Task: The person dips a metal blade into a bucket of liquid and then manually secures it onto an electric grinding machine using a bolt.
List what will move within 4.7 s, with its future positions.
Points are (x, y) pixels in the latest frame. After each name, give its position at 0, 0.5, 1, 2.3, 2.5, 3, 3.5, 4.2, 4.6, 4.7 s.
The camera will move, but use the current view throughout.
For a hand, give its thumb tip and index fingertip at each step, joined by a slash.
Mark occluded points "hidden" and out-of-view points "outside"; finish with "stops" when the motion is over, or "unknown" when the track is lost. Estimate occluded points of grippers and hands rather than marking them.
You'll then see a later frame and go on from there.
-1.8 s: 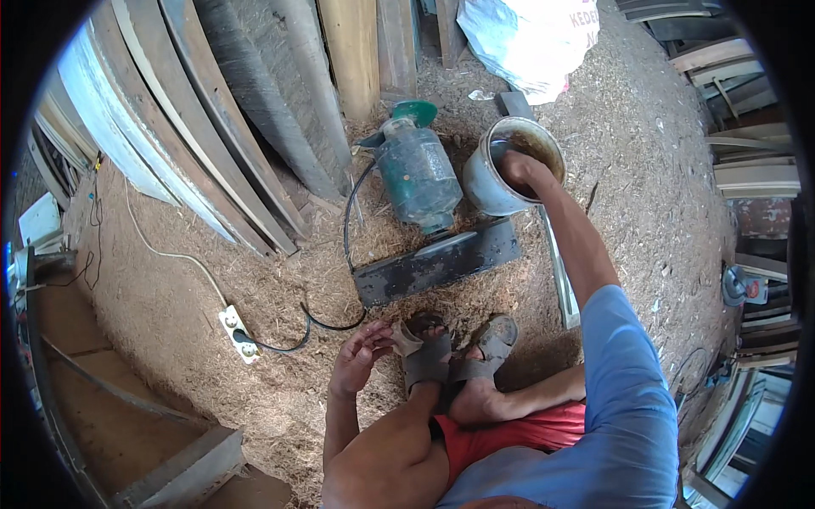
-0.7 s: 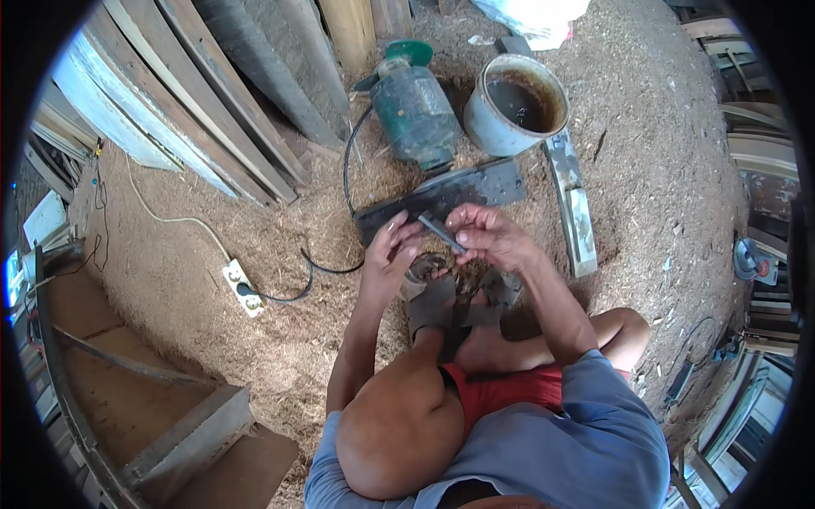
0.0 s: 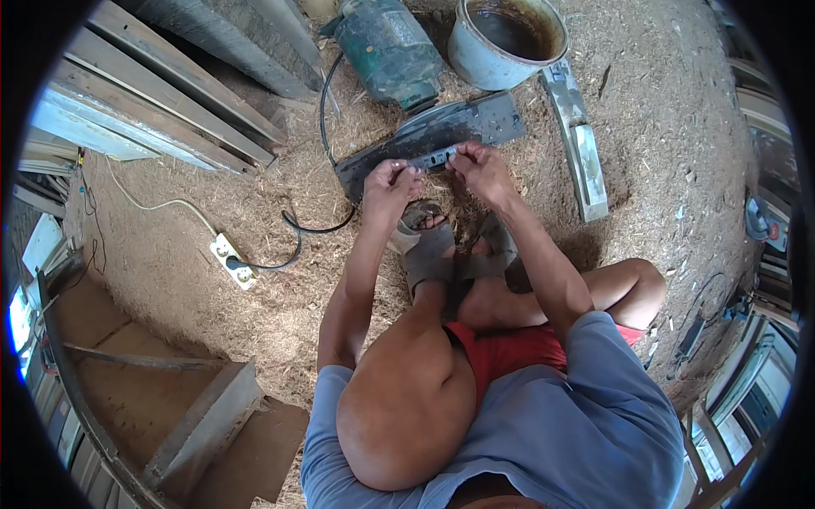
small slotted metal blade: (432, 159) (427, 161) (423, 147) (412, 137) (412, 137) (415, 134) (414, 135) (418, 133) (425, 129) (426, 129)
left hand: (411, 168)/(411, 166) (409, 169)/(408, 168) (402, 160)/(397, 157) (395, 149)/(390, 146) (395, 147)/(391, 145) (399, 144)/(395, 143) (397, 144)/(394, 143) (402, 141)/(398, 141) (408, 138)/(404, 139) (409, 138)/(405, 140)
right hand: (451, 158)/(451, 160) (448, 144)/(449, 158) (439, 145)/(440, 143) (430, 127)/(431, 131) (430, 126)/(434, 130) (435, 125)/(437, 125) (434, 125)/(435, 127) (439, 122)/(439, 125) (445, 120)/(444, 122) (445, 120)/(444, 122)

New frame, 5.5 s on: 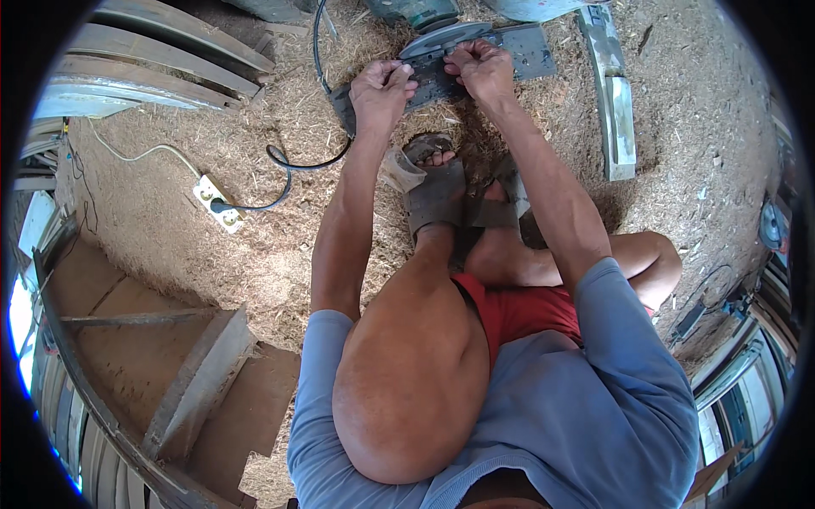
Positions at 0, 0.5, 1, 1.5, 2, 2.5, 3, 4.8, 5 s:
small slotted metal blade: (427, 60) (429, 58) (437, 56) (439, 55) (444, 54) (440, 56) (435, 57) (417, 66) (416, 66)
left hand: (406, 67)/(402, 66) (410, 66)/(405, 65) (416, 63)/(412, 64) (420, 62)/(416, 65) (423, 61)/(419, 66) (420, 62)/(417, 63) (415, 64)/(410, 65) (396, 74)/(392, 73) (396, 74)/(393, 72)
right hand: (451, 49)/(452, 51) (455, 50)/(454, 53) (461, 48)/(460, 50) (465, 48)/(464, 50) (469, 48)/(467, 49) (463, 48)/(464, 50) (458, 48)/(459, 50) (440, 55)/(438, 57) (439, 54)/(438, 58)

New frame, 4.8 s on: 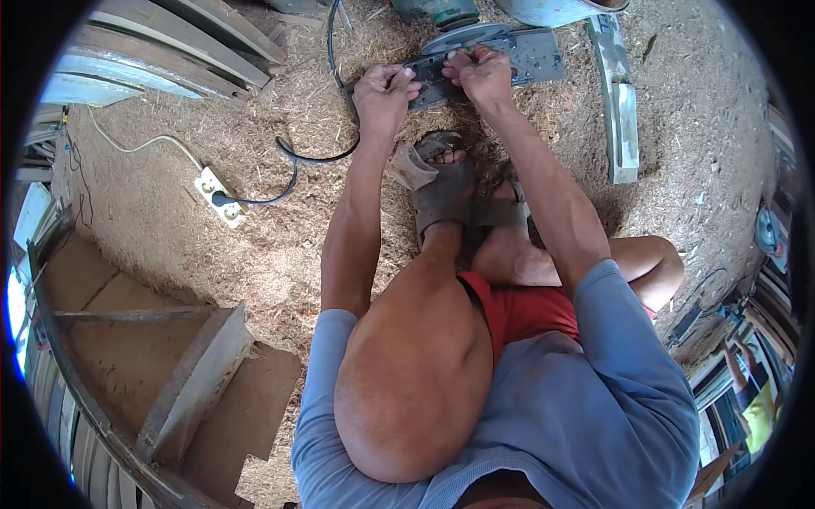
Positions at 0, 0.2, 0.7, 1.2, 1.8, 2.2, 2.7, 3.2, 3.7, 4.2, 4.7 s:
small slotted metal blade: (430, 65) (430, 65) (437, 62) (441, 60) (449, 57) (449, 56) (453, 56) (452, 58) (463, 101) (475, 123) (626, 107)
left hand: (410, 71)/(405, 70) (410, 71)/(406, 69) (417, 67)/(413, 67) (423, 65)/(417, 64) (430, 63)/(425, 62) (431, 62)/(425, 65) (434, 62)/(427, 65) (433, 62)/(428, 64) (427, 84)/(437, 75) (452, 104)/(451, 99) (449, 112)/(453, 108)
right hand: (454, 55)/(452, 57) (453, 53)/(452, 58) (463, 53)/(460, 55) (467, 51)/(464, 55) (474, 52)/(472, 53) (476, 51)/(474, 53) (480, 51)/(478, 53) (477, 51)/(475, 55) (495, 102)/(493, 102) (482, 126)/(479, 124) (625, 116)/(624, 114)

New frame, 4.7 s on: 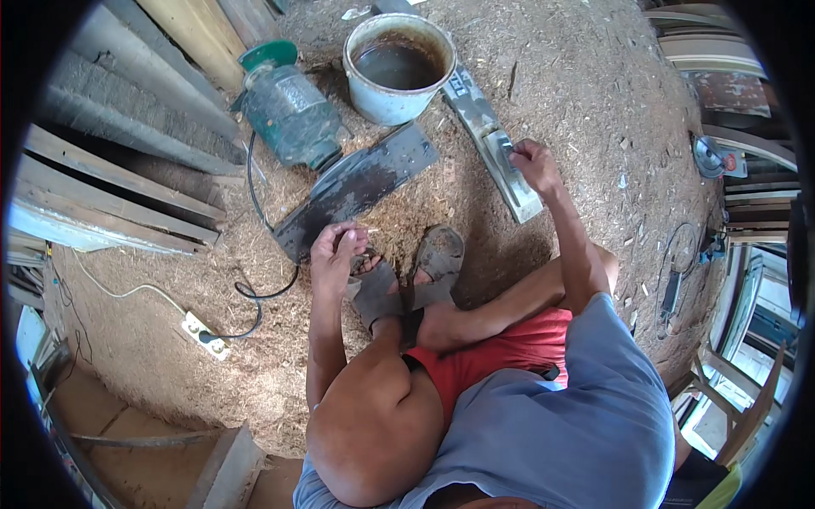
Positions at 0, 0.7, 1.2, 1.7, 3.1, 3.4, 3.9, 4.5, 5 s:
small slotted metal blade: (507, 150) (501, 135) (516, 158) (522, 173) (389, 45) (508, 95) (500, 151) (501, 148) (477, 124)
left hand: (351, 232)/(355, 226) (364, 238)/(368, 232) (375, 242)/(379, 237) (368, 243)/(372, 238) (343, 270)/(344, 256) (358, 261)/(362, 249) (384, 260)/(388, 249) (377, 261)/(382, 251) (374, 257)/(371, 246)
right hand: (509, 159)/(508, 157) (503, 139)/(510, 140) (514, 163)/(520, 164) (517, 176)/(525, 182) (404, 47)/(402, 45) (511, 96)/(510, 99) (513, 161)/(516, 156) (506, 151)/(513, 153) (485, 121)/(484, 130)

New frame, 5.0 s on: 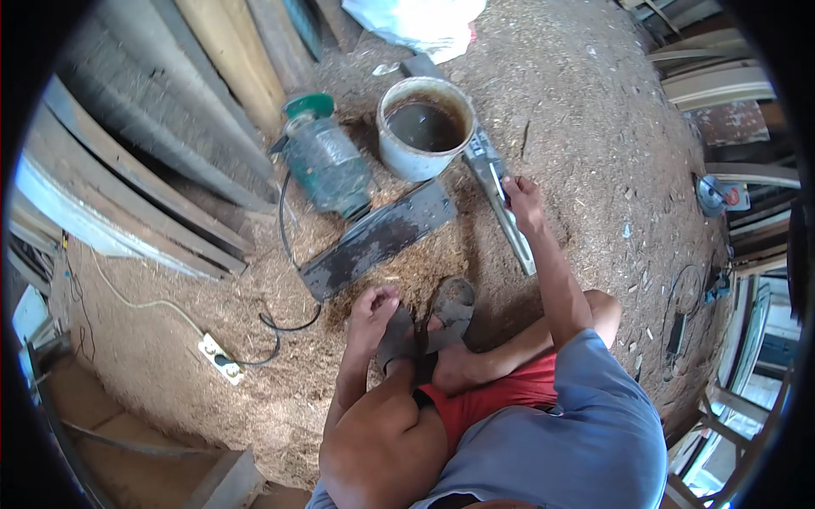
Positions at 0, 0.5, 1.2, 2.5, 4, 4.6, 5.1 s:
small slotted metal blade: (498, 182) (397, 275) (387, 267) (429, 264) (389, 304) (381, 316) (381, 317)
left hand: (399, 299)/(397, 289) (383, 269)/(382, 268) (396, 302)/(386, 276) (438, 270)/(434, 259) (359, 296)/(379, 282) (363, 307)/(376, 299) (358, 305)/(377, 300)
right hand: (505, 179)/(504, 187) (401, 272)/(406, 277) (397, 277)/(399, 280) (443, 260)/(434, 269) (403, 307)/(401, 309) (395, 317)/(392, 321) (395, 319)/(391, 322)

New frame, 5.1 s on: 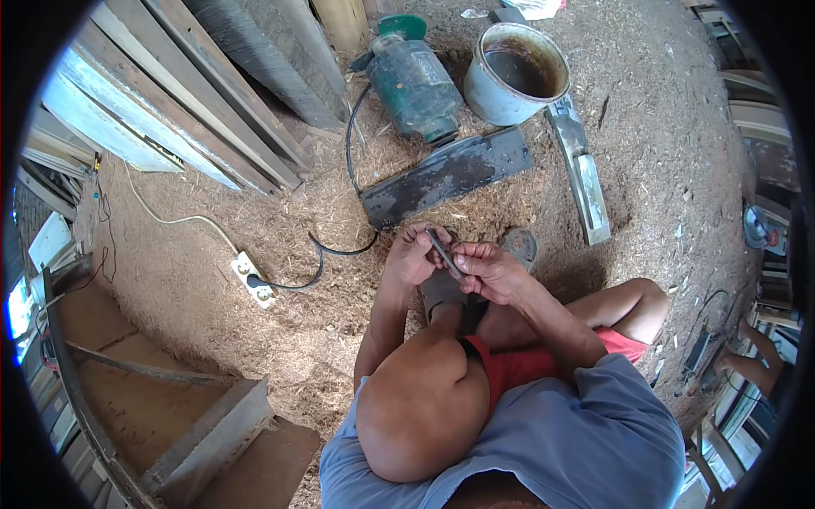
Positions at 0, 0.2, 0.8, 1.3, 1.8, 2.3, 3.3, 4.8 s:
small slotted metal blade: (443, 253) (444, 254) (443, 237) (439, 235) (397, 241) (355, 215) (357, 217) (379, 230)
left hand: (422, 236)/(441, 235) (422, 237)/(442, 236) (430, 247)/(456, 221) (438, 250)/(457, 233) (385, 237)/(381, 214) (353, 211)/(352, 201) (356, 216)/(354, 209) (380, 252)/(400, 226)
right hand: (459, 258)/(452, 260) (459, 259)/(453, 260) (457, 245)/(453, 247) (451, 243)/(445, 242) (414, 243)/(412, 242) (367, 226)/(363, 216) (366, 231)/(363, 222) (401, 243)/(397, 238)

